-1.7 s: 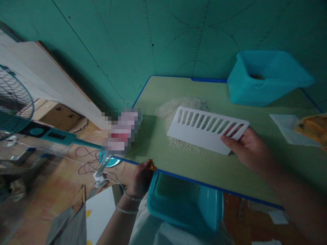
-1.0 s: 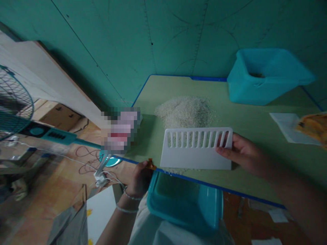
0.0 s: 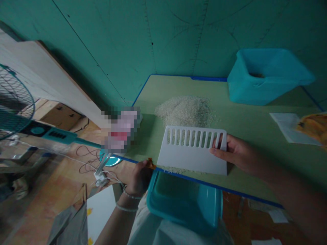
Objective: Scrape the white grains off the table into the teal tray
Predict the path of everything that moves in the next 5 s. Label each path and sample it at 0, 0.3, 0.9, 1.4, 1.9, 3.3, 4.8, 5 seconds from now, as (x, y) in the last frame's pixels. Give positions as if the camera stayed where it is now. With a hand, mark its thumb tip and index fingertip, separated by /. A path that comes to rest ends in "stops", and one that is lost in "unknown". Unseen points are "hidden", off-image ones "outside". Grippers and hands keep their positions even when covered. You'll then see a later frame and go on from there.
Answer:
white slotted plastic scraper: (194, 150) (193, 154) (196, 154) (196, 156) (196, 150) (197, 167) (220, 120) (225, 105)
right hand: (209, 151)/(213, 149) (208, 154)/(210, 152) (211, 152)/(205, 152) (212, 154)/(203, 151) (209, 152)/(210, 152) (209, 168)/(200, 163) (248, 109)/(241, 112) (252, 101)/(242, 103)

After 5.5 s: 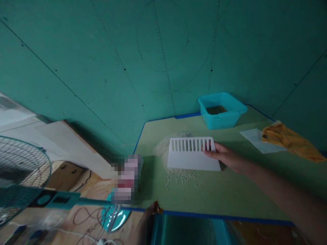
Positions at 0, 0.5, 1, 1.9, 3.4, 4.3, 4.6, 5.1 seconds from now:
white slotted plastic scraper: (193, 154) (191, 170) (192, 175) (195, 172) (202, 172) (195, 179) stops
pile of white grains: (165, 151) (179, 145) (177, 147) stops
teal plastic tray: hidden (197, 241) outside outside outside outside (193, 240) (192, 239)
right hand: (202, 151)/(200, 150) (200, 169)/(198, 166) (204, 176)/(200, 173) (203, 173)/(201, 169) (211, 169)/(207, 166) (205, 178)/(199, 172) (201, 175)/(194, 170) (200, 174)/(196, 169)

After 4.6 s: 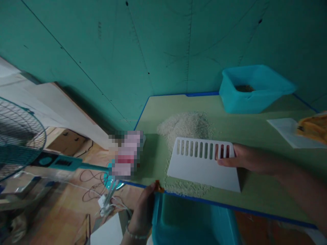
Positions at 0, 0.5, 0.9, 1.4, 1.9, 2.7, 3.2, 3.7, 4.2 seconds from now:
white slotted plastic scraper: (204, 163) (204, 163) (201, 161) (198, 165) (213, 157) (232, 167) (223, 178) (212, 169) (204, 161)
teal plastic tray: (194, 223) (192, 220) (193, 220) (191, 220) (191, 222) (191, 224) (190, 220) (190, 217) (189, 207)
right hand: (217, 163)/(205, 155) (214, 160)/(207, 154) (211, 156)/(208, 149) (210, 159)/(206, 155) (225, 154)/(220, 147) (245, 161)/(233, 155) (239, 175)/(218, 167) unknown

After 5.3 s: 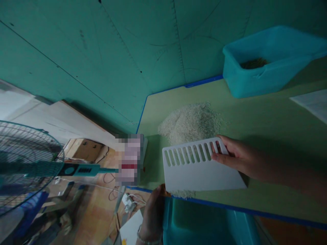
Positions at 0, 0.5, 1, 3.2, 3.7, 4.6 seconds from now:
white slotted plastic scraper: (200, 166) (201, 168) hidden (192, 113) (195, 123) (149, 131)
pile of white grains: (190, 124) (190, 124) (190, 124) (181, 130) (180, 138) (181, 128)
teal plastic tray: (208, 224) (208, 228) (207, 231) (200, 216) (199, 221) (200, 223)
left hand: (162, 186)/(170, 180) (163, 186)/(171, 182) (162, 187)/(169, 184) (163, 181)/(165, 182) (163, 186)/(167, 184) (163, 187)/(165, 186)

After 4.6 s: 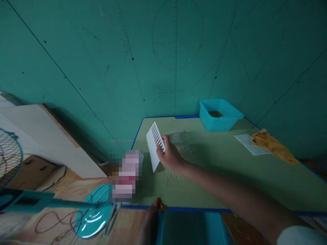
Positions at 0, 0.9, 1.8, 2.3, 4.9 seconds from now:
white slotted plastic scraper: (155, 146) (176, 147) (198, 141) (239, 155) (220, 186)
pile of white grains: (179, 146) (183, 167) (177, 156) (177, 156) (179, 165)
right hand: (158, 147)/(157, 141) (181, 147)/(181, 140) (206, 142)/(208, 138) (247, 155)/(250, 152) (228, 184)/(223, 178)

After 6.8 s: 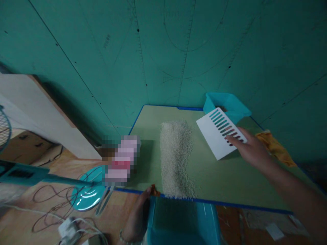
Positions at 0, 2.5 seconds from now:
white slotted plastic scraper: (220, 133) (213, 148)
teal plastic tray: (183, 223) (185, 212)
left hand: (152, 186)/(157, 180) (154, 184)/(150, 184)
right hand: (226, 136)/(225, 133) (221, 142)/(220, 143)

